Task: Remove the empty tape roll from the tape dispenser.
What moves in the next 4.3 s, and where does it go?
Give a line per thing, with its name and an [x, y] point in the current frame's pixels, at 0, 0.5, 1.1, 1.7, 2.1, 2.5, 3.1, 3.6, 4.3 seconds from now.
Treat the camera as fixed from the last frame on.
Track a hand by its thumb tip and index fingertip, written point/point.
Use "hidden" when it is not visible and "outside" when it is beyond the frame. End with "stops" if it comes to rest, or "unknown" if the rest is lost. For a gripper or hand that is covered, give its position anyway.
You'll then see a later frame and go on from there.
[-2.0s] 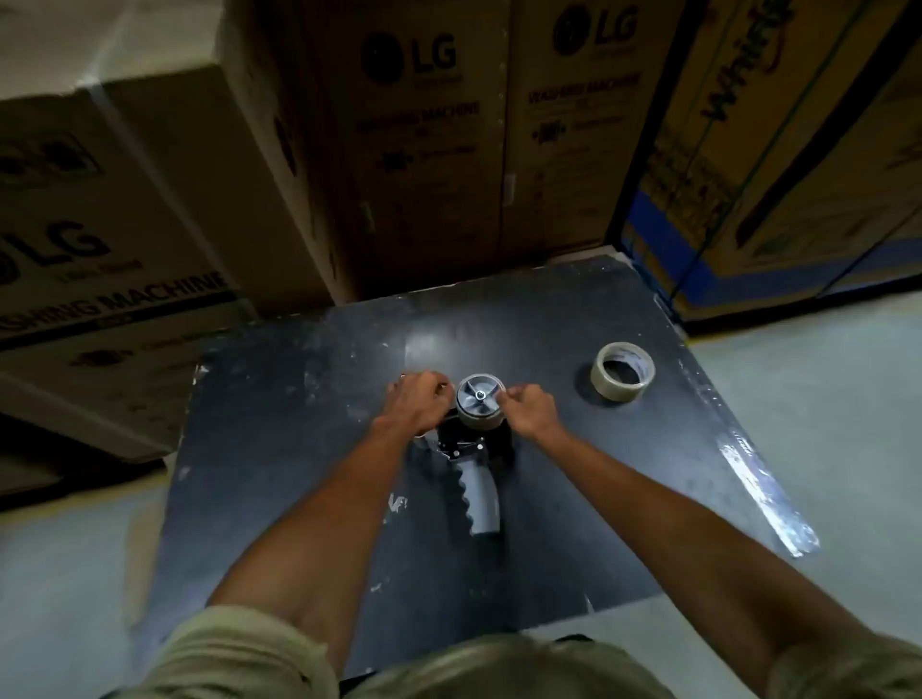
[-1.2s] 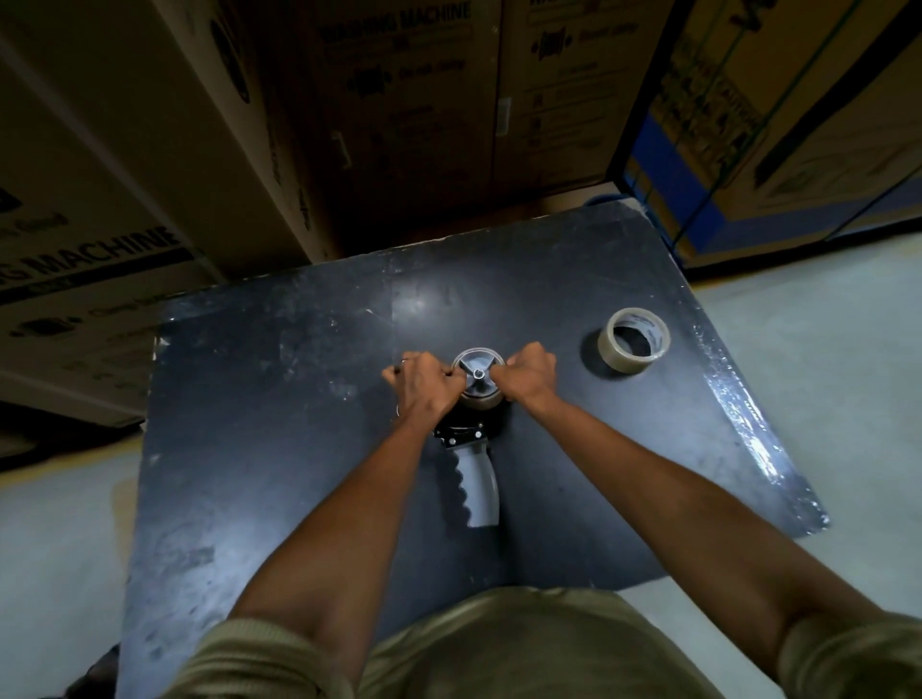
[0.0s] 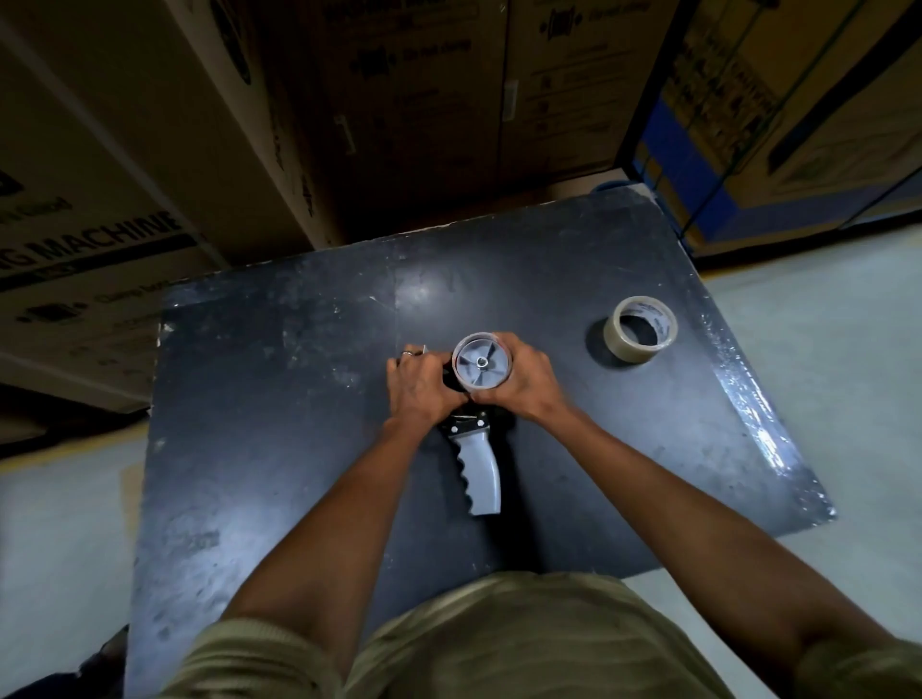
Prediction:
left hand: [479, 394]/[458, 368] [466, 384]/[453, 373] [460, 388]/[447, 375] [466, 358]/[462, 381] [468, 367]/[455, 388] [470, 365]/[460, 382] [475, 401]/[456, 378] [466, 399]/[453, 378] [464, 398]/[451, 377]
right hand: [472, 396]/[483, 345] [467, 384]/[484, 344] [468, 389]/[482, 347] [507, 364]/[485, 353] [509, 365]/[486, 354] [500, 360]/[489, 353] [484, 403]/[489, 348] [483, 401]/[485, 353] [477, 394]/[489, 346]

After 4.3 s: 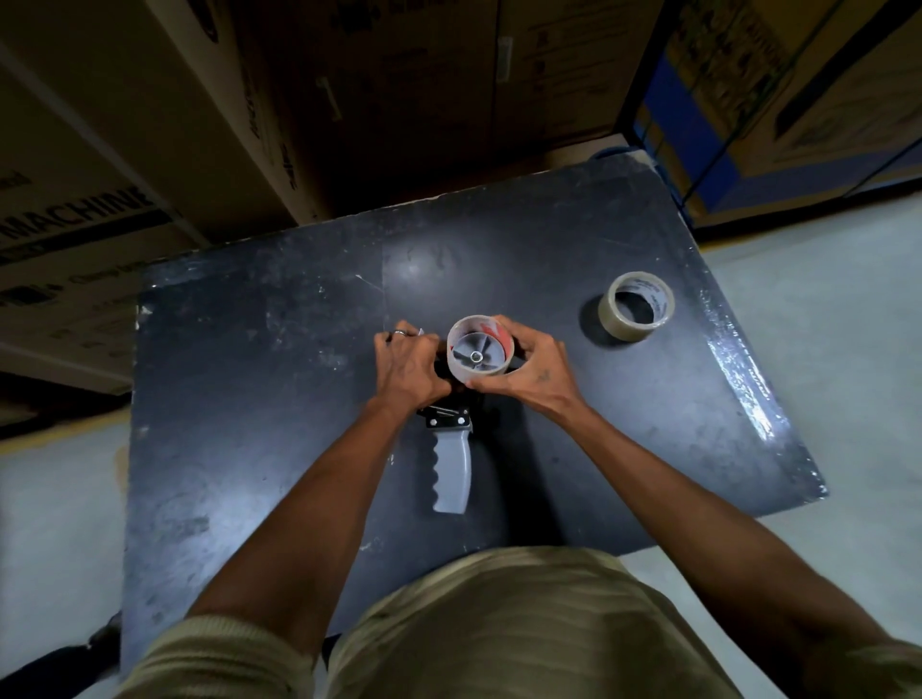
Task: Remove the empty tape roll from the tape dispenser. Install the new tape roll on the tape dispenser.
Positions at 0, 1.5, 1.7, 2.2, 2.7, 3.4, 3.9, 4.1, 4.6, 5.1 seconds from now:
handheld tape dispenser with grey handle: [451, 415] [454, 409] [454, 409] [454, 409] [453, 412] [450, 380] [461, 374] [459, 371] [467, 362] [460, 378]
empty tape roll core: [480, 349] [679, 406] [654, 404] [659, 407] stops
left hand: [454, 380]/[441, 358] [372, 414]/[385, 413] [368, 421]/[381, 416] [366, 423]/[380, 422] [364, 424]/[382, 429] [392, 372]/[399, 390] [407, 365]/[406, 381] [408, 361]/[407, 380] [414, 375]/[420, 383] [368, 409]/[391, 416]
right hand: [465, 377]/[478, 327] [628, 424]/[717, 408] [622, 428]/[675, 407] [603, 427]/[648, 403] [427, 456]/[431, 459] [426, 429]/[426, 432] [436, 429]/[436, 427] [434, 426]/[436, 423] [437, 410]/[440, 412] [432, 425]/[437, 423]

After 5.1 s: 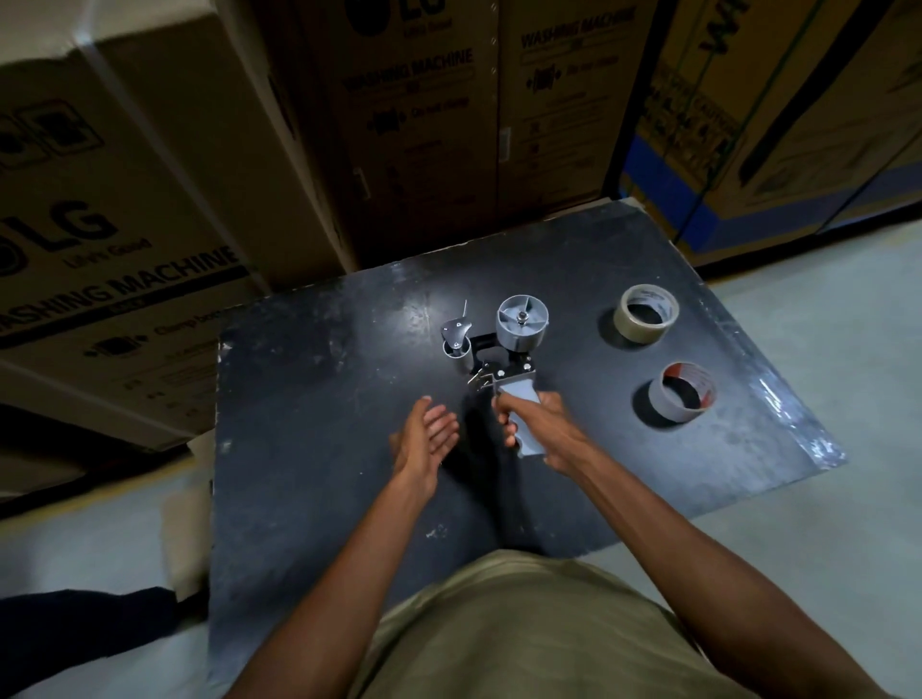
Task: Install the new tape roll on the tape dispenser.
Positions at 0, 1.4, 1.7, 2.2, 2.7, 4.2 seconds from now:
handheld tape dispenser with grey handle: [509, 369] [507, 402] stops
full tan packing tape roll: [645, 313] [648, 308] [630, 305] [556, 329] [552, 330] [547, 347]
left hand: [433, 399]/[450, 410] [498, 340]/[520, 354] [533, 331]/[551, 338] [545, 317]/[535, 306] [559, 352]/[537, 307] [564, 389]/[537, 327]
right hand: [490, 405]/[493, 408] [616, 323]/[641, 321] [616, 311]/[621, 309] [563, 310]/[544, 322] [555, 321]/[538, 323] [552, 316]/[536, 347]

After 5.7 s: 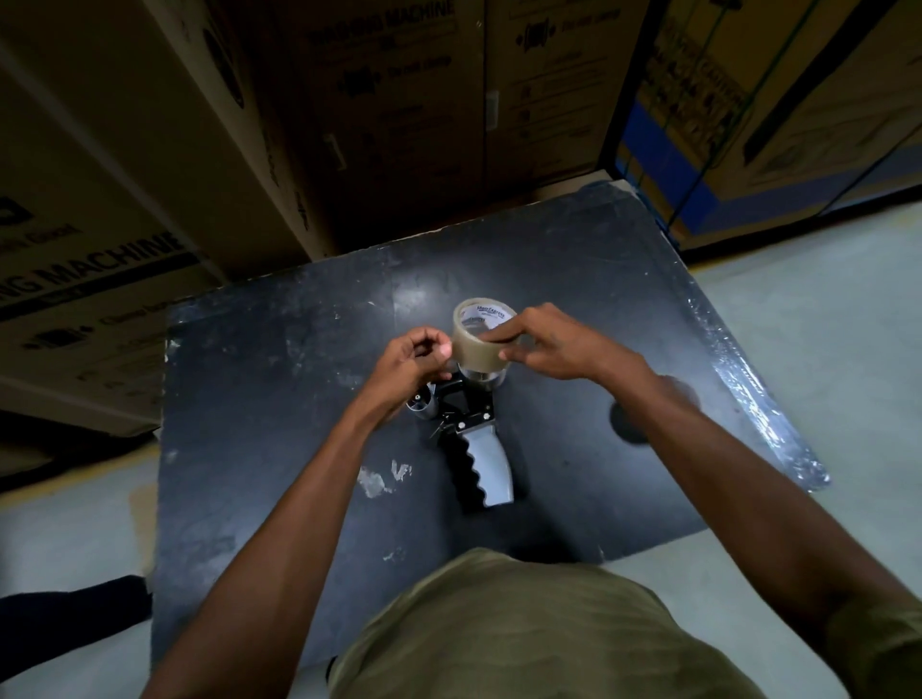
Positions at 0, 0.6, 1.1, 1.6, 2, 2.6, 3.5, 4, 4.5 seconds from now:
full tan packing tape roll: [484, 334] [482, 350] [486, 347] [480, 351] [481, 353] [481, 357] stops
left hand: [447, 356]/[451, 352] [454, 392]/[452, 323] [484, 381]/[462, 314] [476, 388]/[461, 324] [477, 386]/[463, 324] [478, 390]/[463, 328] [477, 393]/[462, 332] [458, 398]/[443, 364] [454, 389]/[449, 390]
right hand: [505, 353]/[481, 336] [494, 376]/[470, 365] [491, 389]/[504, 319] [482, 389]/[485, 340] [482, 391]/[485, 339] [481, 395]/[492, 334] [483, 399]/[492, 347] [483, 398]/[494, 353] [487, 398]/[502, 342]

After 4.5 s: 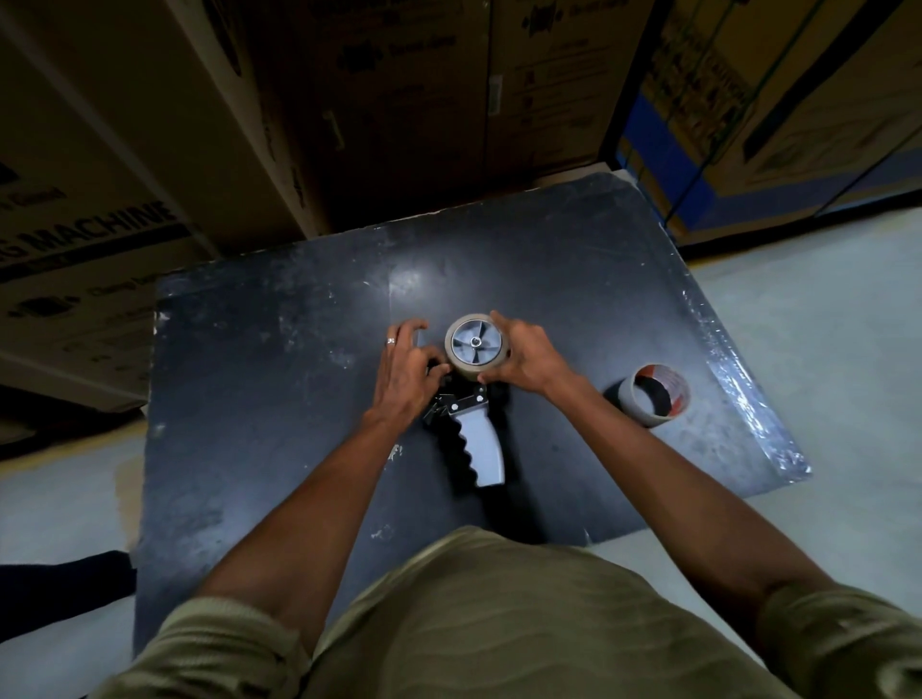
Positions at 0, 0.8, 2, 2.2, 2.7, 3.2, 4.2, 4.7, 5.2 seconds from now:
left hand: [447, 371]/[442, 372] [450, 382]/[438, 378] [412, 411]/[408, 411] [408, 412]/[407, 414] [392, 423]/[390, 431] [385, 421]/[383, 423] [384, 420]/[383, 416] [408, 423]/[397, 385] [389, 417]/[390, 417]
right hand: [480, 380]/[496, 326] [455, 443]/[474, 411] [455, 428]/[479, 408] [452, 428]/[475, 411] [455, 428]/[478, 411] [441, 431]/[470, 380] [421, 414]/[432, 390] [448, 436]/[462, 437] [448, 428]/[450, 437]

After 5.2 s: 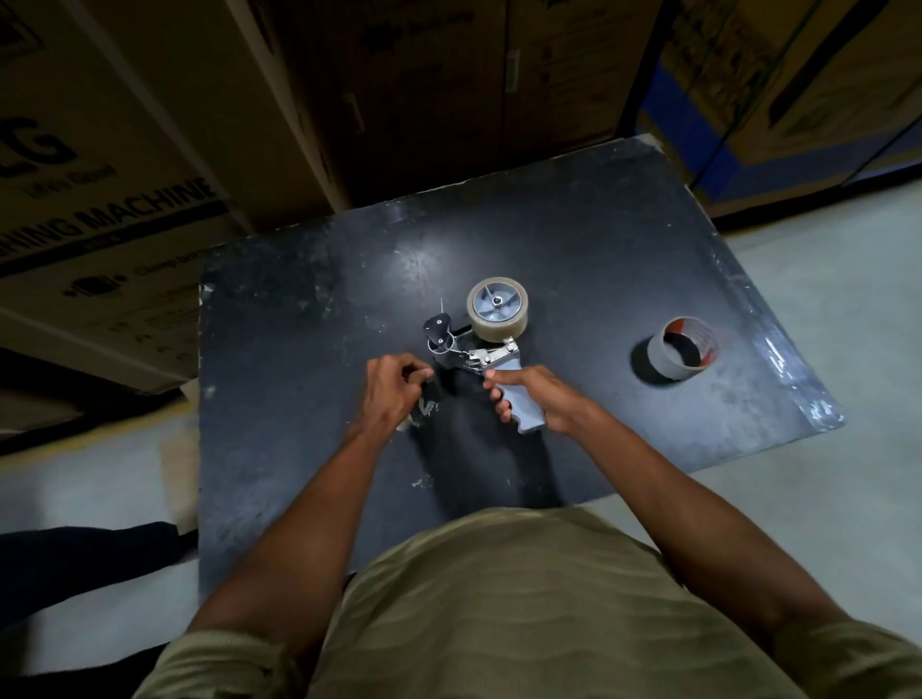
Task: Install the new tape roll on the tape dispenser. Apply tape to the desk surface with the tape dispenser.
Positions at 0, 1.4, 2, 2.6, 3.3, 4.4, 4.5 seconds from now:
handheld tape dispenser with grey handle: [491, 355] [534, 330] [538, 383] [525, 395] [524, 414] [549, 474] [549, 475]
full tan packing tape roll: [497, 308] [552, 267] [538, 326] [514, 343] [514, 357] [541, 417] [540, 417]
left hand: [426, 373]/[427, 373] [474, 360]/[475, 336] [473, 393]/[476, 369] [473, 407]/[478, 362] [461, 421]/[474, 366] [488, 468]/[495, 414] [492, 469]/[495, 415]
right hand: [484, 380]/[486, 389] [528, 356]/[537, 366] [527, 411]/[539, 417] [509, 426]/[523, 438] [518, 443]/[532, 451] [542, 506]/[546, 500] [542, 506]/[545, 500]

